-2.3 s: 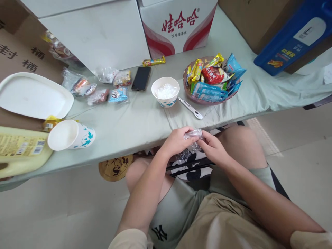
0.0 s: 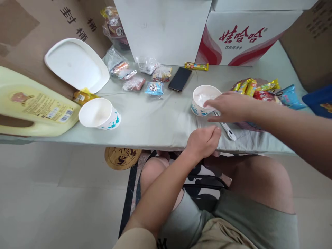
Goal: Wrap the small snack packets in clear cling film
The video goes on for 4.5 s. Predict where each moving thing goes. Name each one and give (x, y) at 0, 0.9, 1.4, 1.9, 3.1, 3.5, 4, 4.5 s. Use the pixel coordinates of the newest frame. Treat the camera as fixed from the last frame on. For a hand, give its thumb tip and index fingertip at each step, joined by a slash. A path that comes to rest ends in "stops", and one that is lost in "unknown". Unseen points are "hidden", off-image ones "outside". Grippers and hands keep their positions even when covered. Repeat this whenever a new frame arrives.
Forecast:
paper cup with crumpled film inside: (205, 100) (273, 111) (315, 117) (291, 20) (291, 20) (291, 20) (291, 20) hidden
basket of colourful snack packets: (259, 93) (259, 93) (259, 93) (259, 93) outside outside (321, 57) outside
left hand: (220, 128)/(217, 141) (224, 132)/(218, 141) (237, 142)/(233, 148) (243, 141)/(238, 148) (260, 108)/(251, 111) (260, 115)/(247, 120) (234, 115)/(229, 123) (232, 117)/(226, 126)

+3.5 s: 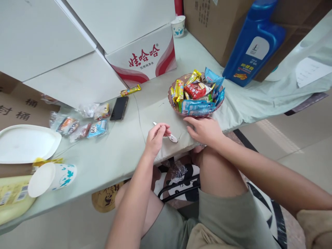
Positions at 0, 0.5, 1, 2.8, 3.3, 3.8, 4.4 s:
basket of colourful snack packets: (197, 95) (188, 59) (153, 52) hidden hidden hidden hidden
empty paper cup with teal pattern: (52, 178) (52, 178) (52, 178) (28, 143) (87, 125) (160, 103) (149, 123)
white plastic tub: (29, 145) (29, 145) (29, 145) outside (68, 140) (164, 118) (144, 124)
film-wrapped yellow-brown snack packet: (102, 111) (102, 111) (102, 111) (102, 111) (102, 111) (102, 111) (98, 118)
left hand: (166, 125)/(169, 128) (150, 133)/(154, 138) (145, 137)/(150, 144) (116, 158)/(125, 157) (132, 164)/(129, 169) (138, 149)/(131, 157) (137, 151)/(132, 157)
right hand: (188, 126)/(185, 120) (190, 86)/(195, 81) (191, 107)/(192, 97) (7, 140)/outside unknown

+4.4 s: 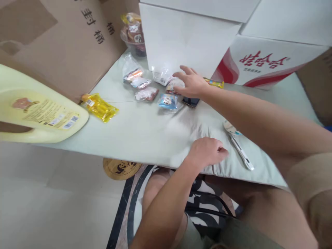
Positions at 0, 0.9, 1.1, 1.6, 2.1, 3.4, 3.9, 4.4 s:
white plastic tub: (291, 141) (261, 130) stops
film-wrapped white snack packet: (162, 76) (167, 104) (173, 106) (166, 111) stops
film-wrapped yellow-brown snack packet: (175, 86) hidden hidden (201, 112) stops
film-wrapped dark red snack packet: (147, 94) (147, 94) (147, 94) (147, 94) hidden (165, 123) stops
film-wrapped orange snack packet: (133, 75) (133, 75) (133, 75) (131, 82) hidden (146, 102) stops
clear plastic bowl: (135, 44) (135, 44) (135, 44) (135, 44) (135, 44) (120, 57) (130, 77) (162, 20)
bunch of film-wrapped pink and brown snacks: (133, 31) (133, 31) (133, 31) (133, 31) (133, 31) (116, 42) (128, 72) (152, 79)
left hand: (222, 152)/(215, 155) (223, 155)/(213, 159) (182, 129)/(169, 138) (122, 120)/(129, 132) (114, 123)/(122, 136) (135, 123)/(136, 136) (143, 121)/(144, 133) (142, 120)/(143, 133)
right hand: (175, 88)/(173, 76) (172, 120)/(166, 104) (176, 111)/(172, 105) (129, 86)/(123, 73) unknown

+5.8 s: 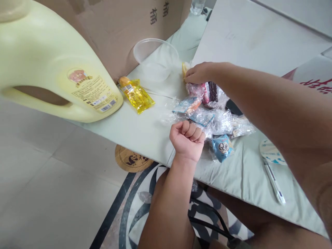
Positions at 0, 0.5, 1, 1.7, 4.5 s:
bunch of film-wrapped pink and brown snacks: (203, 91) (211, 90) stops
left hand: (185, 122)/(182, 136) (189, 115)/(191, 137) (211, 114)/(207, 139) (275, 189)/(263, 194) unknown
right hand: (184, 80)/(193, 79) (189, 76)/(189, 72) outside/(324, 220) outside (308, 187)/(304, 181)

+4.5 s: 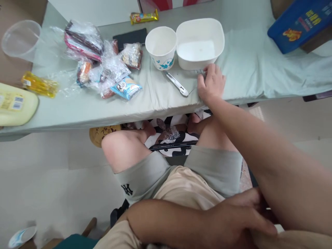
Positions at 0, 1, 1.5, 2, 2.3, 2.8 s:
left hand: outside/(299, 206) (258, 208)/(274, 207) (282, 213)/(284, 217) unknown

